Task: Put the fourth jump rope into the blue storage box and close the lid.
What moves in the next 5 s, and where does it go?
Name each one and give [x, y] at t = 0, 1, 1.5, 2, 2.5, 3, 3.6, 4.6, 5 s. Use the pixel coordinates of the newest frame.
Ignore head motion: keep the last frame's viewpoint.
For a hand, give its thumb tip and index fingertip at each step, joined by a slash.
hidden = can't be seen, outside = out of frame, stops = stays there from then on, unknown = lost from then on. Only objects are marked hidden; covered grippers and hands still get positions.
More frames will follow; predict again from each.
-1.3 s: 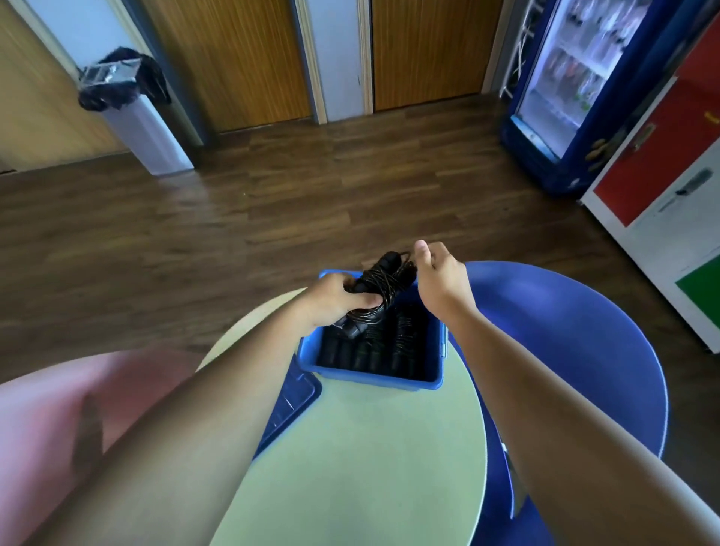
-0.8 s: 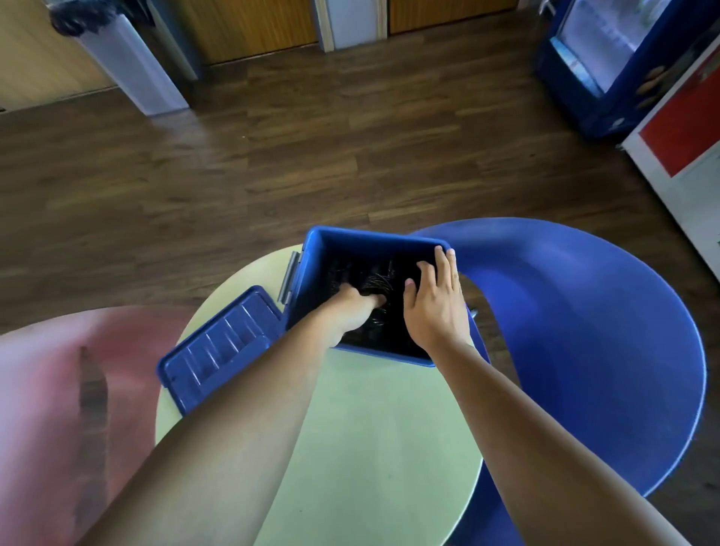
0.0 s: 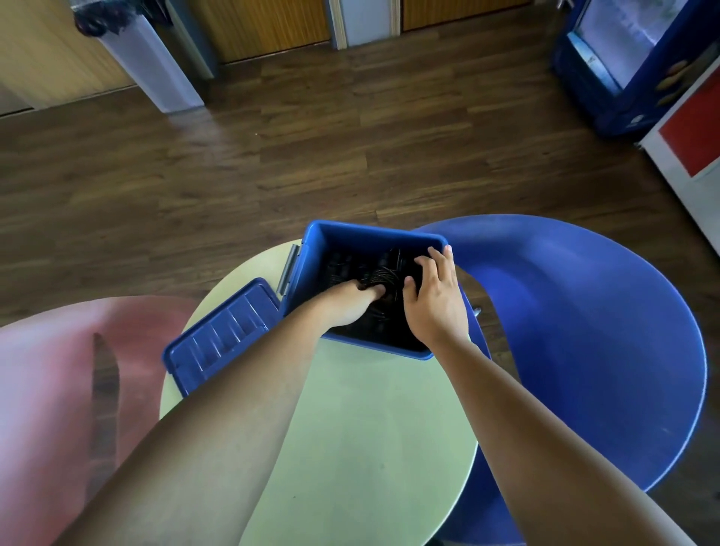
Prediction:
black coiled jump rope: [385, 287] [362, 297] [362, 297] [362, 297] [362, 297] hidden hidden hidden hidden
blue box lid with black handle: [224, 340] [121, 393] [154, 375] [15, 368] outside [253, 297] [336, 290] stops
left hand: [387, 283]/[367, 294] [188, 342]/[185, 334] [170, 367]/[167, 353] [88, 349]/[67, 331] [64, 322]/[49, 279] [249, 260]/[256, 236] [286, 269]/[283, 264] [295, 278]/[292, 273] [283, 263]/[292, 267]
right hand: [413, 274]/[420, 259] [269, 355]/[265, 359] [290, 357]/[307, 344] [231, 337]/[250, 335] [232, 260]/[243, 235] [423, 260]/[435, 241] [431, 283]/[444, 271] [438, 279]/[438, 294] [434, 281]/[433, 292]

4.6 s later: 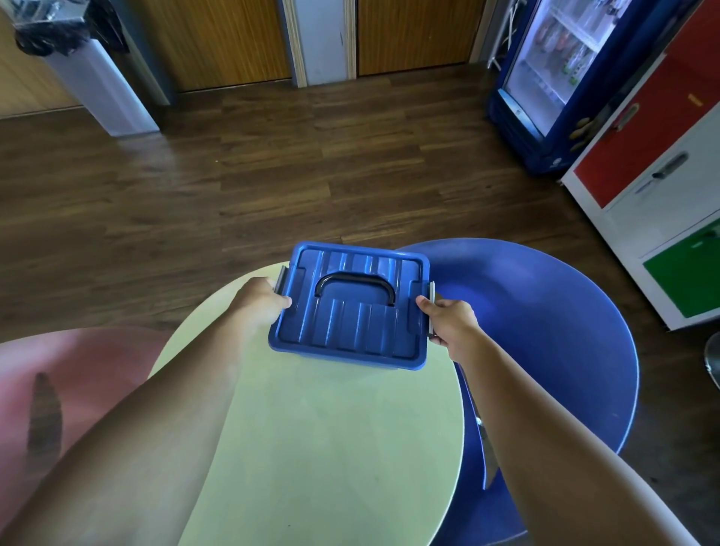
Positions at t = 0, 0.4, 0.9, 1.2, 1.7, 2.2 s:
left hand: [286, 299]/[282, 295] [274, 284]/[283, 289] [291, 289]/[285, 304] [311, 287]/[301, 267] [397, 346]/[394, 284] [398, 343]/[394, 281]
right hand: [422, 295]/[423, 308] [418, 297]/[418, 307] [417, 297]/[418, 312] [418, 297]/[418, 309] [428, 310]/[420, 312] [413, 304]/[416, 310]

